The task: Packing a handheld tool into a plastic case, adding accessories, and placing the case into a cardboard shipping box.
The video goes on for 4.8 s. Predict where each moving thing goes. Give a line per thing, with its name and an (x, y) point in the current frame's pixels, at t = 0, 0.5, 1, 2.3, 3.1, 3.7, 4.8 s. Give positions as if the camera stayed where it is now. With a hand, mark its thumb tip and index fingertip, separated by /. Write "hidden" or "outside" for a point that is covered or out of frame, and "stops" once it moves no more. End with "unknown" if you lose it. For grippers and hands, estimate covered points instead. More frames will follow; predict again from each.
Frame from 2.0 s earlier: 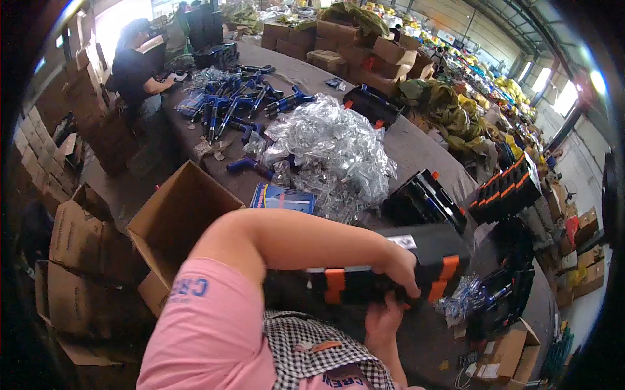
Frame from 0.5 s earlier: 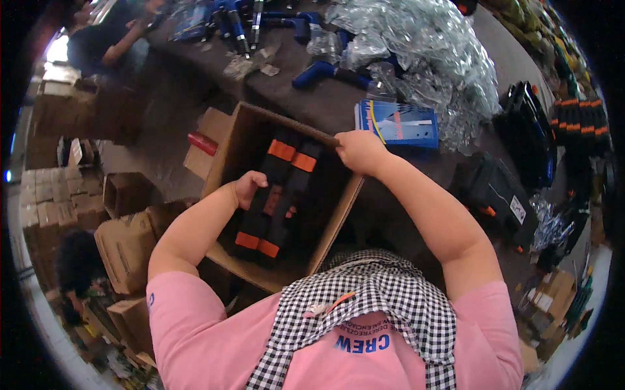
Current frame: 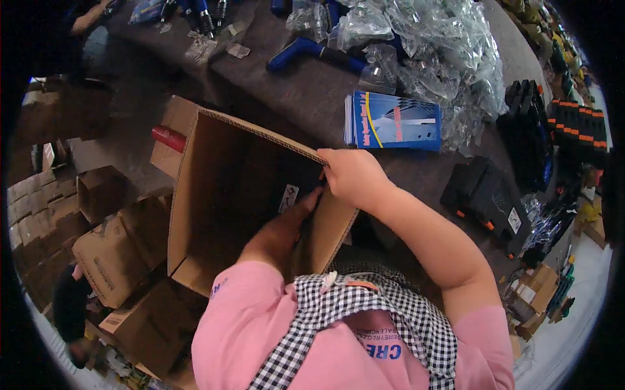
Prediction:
pair of black tool cases with orange latches: (288, 195) hidden hidden hidden hidden (242, 177) (242, 177)
pair of black tool cases with orange latches: (490, 205) (490, 205) (490, 205) (536, 255) (249, 231) (283, 196) (288, 201)
closed black tool case with orange latches: hidden hidden hidden (475, 186) (475, 186) (475, 186) (463, 192)
left hand: (323, 196)/(322, 201) (329, 189)/(323, 191) (493, 232)/(491, 208) (537, 295)/(534, 279) (232, 215)/(250, 221) (281, 175)/(278, 169) (466, 234)/(471, 222)
right hand: (327, 170)/(323, 161) (321, 157)/(322, 148) (420, 222)/(414, 221) (506, 284)/(528, 267) (247, 218)/(245, 218) (294, 194)/(294, 183) (427, 245)/(425, 241)

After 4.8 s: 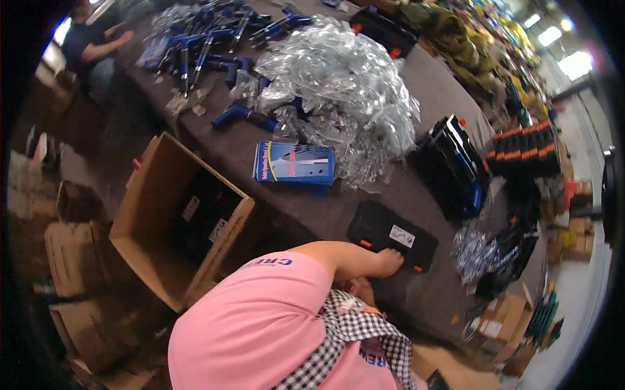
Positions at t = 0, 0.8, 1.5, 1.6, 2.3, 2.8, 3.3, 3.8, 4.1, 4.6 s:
closed black tool case with orange latches: (394, 237) (161, 207) (196, 206) (194, 206) hidden hidden hidden hidden hidden hidden
black case with blue tool: (454, 168) (454, 168) (454, 168) (454, 168) (451, 163) (389, 214) (397, 216) stops
small clear bag of metal parts: hidden hidden hidden hidden hidden (365, 116) (350, 227) (363, 229) stops
clear bag with safety glasses: hidden hidden hidden hidden hidden hidden (472, 222) (463, 229) (454, 221) (459, 228)
left hand: (392, 271)/(397, 260) (172, 213)/(168, 223) (227, 200)/(224, 192) (220, 205)/(217, 196) (352, 149)/(342, 135) (363, 120)/(358, 120) (343, 222)/(338, 221) (359, 236)/(364, 222) (360, 235)/(362, 217) (356, 237)/(358, 217)
right hand: (346, 282)/(346, 279) (334, 240)/(331, 240) (363, 238)/(361, 240) (375, 232)/(372, 235) (446, 185)/(449, 187) (381, 257)/(382, 254) (456, 231)/(463, 230) (470, 226)/(472, 228) (442, 226)/(450, 224) (465, 222)/(463, 223)

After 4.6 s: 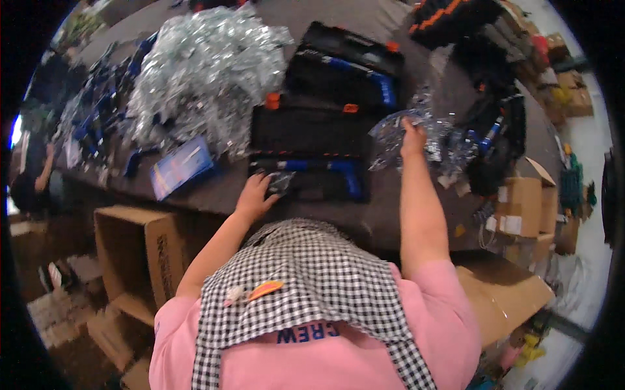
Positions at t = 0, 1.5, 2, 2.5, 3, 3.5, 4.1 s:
black case with blue tool: (309, 156) (309, 156) (309, 156) (308, 159) (304, 179) (300, 189) (302, 185)
clear bag with safety glasses: (393, 127) (287, 183) (312, 184) (312, 184) (312, 184) hidden hidden
blue instruction booklet: hidden (180, 170) (287, 149) (306, 141) hidden hidden hidden
left hand: (272, 199)/(265, 178) (187, 186)/(182, 176) (286, 157)/(286, 154) (275, 120)/(262, 112) (234, 106)/(255, 133) (259, 221)/(278, 189) (263, 204)/(276, 181)
right hand: (399, 116)/(400, 118) (321, 194)/(309, 183) (322, 195)/(323, 180) (349, 210)/(355, 201) (404, 180)/(403, 175) (334, 213)/(333, 180) (332, 206)/(331, 178)

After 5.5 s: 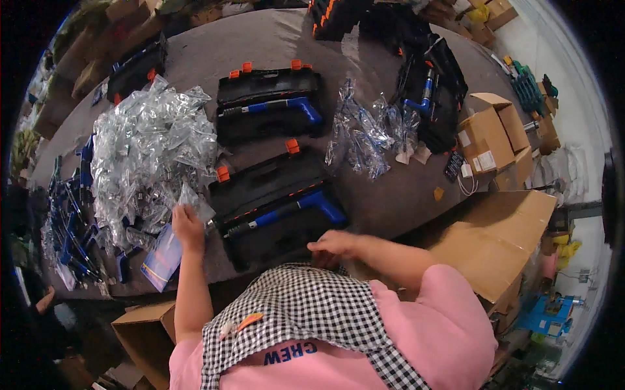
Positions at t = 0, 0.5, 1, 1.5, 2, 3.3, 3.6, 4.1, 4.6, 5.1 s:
small clear bag of metal parts: (195, 203) (259, 235) (268, 232) (259, 235) (263, 237) hidden (251, 245) stops
clear bag with safety glasses: hidden (345, 129) (300, 200) (283, 225) (287, 226) (296, 202) (292, 214) (297, 225) (298, 219) (277, 233)
left hand: (193, 208)/(193, 208) (255, 237)/(250, 235) (263, 244)/(258, 238) (250, 253)/(251, 248) (261, 250)/(256, 252) (283, 216)/(282, 202) (286, 228)/(283, 210) (292, 233)/(285, 228) (289, 226)/(281, 224) (268, 244)/(262, 235)
right hand: (311, 245)/(313, 254) (334, 141)/(344, 137) (324, 194)/(315, 188) (308, 222)/(299, 214) (304, 228)/(308, 220) (306, 216)/(292, 197) (308, 212)/(297, 208) (312, 222)/(305, 215) (307, 230)/(303, 206) (295, 234)/(277, 220)

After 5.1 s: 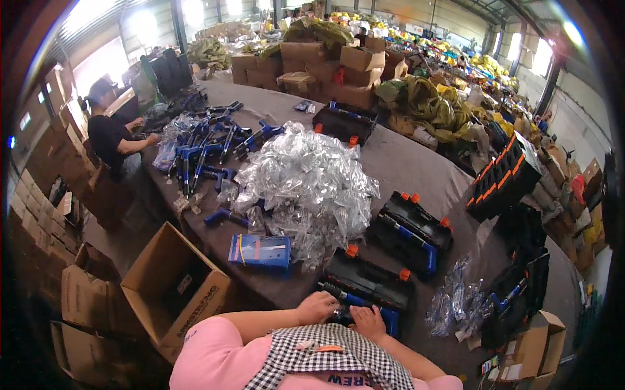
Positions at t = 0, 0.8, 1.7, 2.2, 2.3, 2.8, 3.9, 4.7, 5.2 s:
clear bag with safety glasses: (343, 315) (361, 321) stops
blue instruction booklet: (260, 250) (260, 250) (260, 250) (260, 250) (260, 250) (260, 250) (260, 249) (351, 244) (369, 284)
left hand: (332, 315)/(335, 307) (311, 301)/(311, 296) (273, 264)/(269, 260) (277, 260)/(272, 259) (291, 255)/(284, 254) (283, 353)/(311, 359) (260, 263)/(258, 261) (340, 253)/(340, 253) (373, 300)/(375, 288)
right hand: (351, 326)/(352, 308) (352, 326)/(355, 306) (370, 312)/(378, 298) (377, 312)/(385, 299) (380, 311)/(388, 297) (391, 303)/(399, 291) (394, 312)/(402, 302) (402, 324)/(410, 315) (399, 338)/(408, 329)

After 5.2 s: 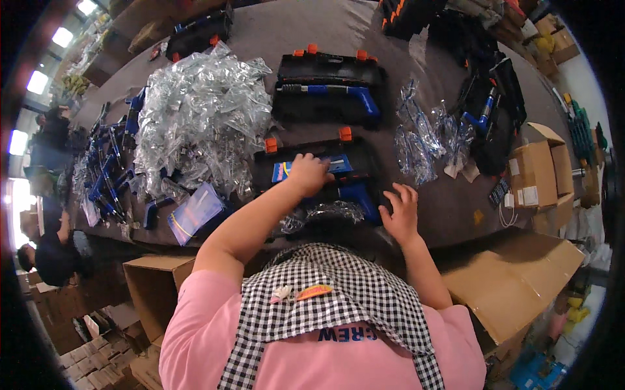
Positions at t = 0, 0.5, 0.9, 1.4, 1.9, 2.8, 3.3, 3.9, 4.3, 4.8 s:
black case with blue tool: (320, 187) (318, 184) (318, 206) (319, 207) (314, 199) (314, 199) hidden hidden hidden hidden
black case with blue tool: (328, 90) (328, 90) (328, 90) (328, 90) (328, 90) (329, 123) (317, 192) stops
blue instruction booklet: (196, 213) (196, 213) (196, 213) (196, 213) (196, 213) (197, 206) (198, 200) (301, 167) (288, 165) (288, 165)
clear bag with safety glasses: hidden hidden hidden hidden hidden hidden hidden (407, 146) (413, 148) (344, 168)
left hand: (331, 179)/(325, 164) (239, 133)/(261, 145) (281, 241)/(279, 199) (281, 239)/(282, 202) (269, 222)/(245, 190) (209, 219)/(202, 212) (196, 218)/(194, 218) (295, 178)/(295, 177) (290, 164)/(285, 153) (236, 164)/(234, 166)
right hand: (383, 208)/(387, 193) (396, 192)/(402, 177) (362, 222)/(362, 184) (364, 225)/(352, 198) (392, 111)/(394, 112) (404, 166)/(399, 149) (386, 224)/(380, 208) (398, 159)/(410, 159) (411, 157)/(409, 157) (363, 183)/(371, 175)

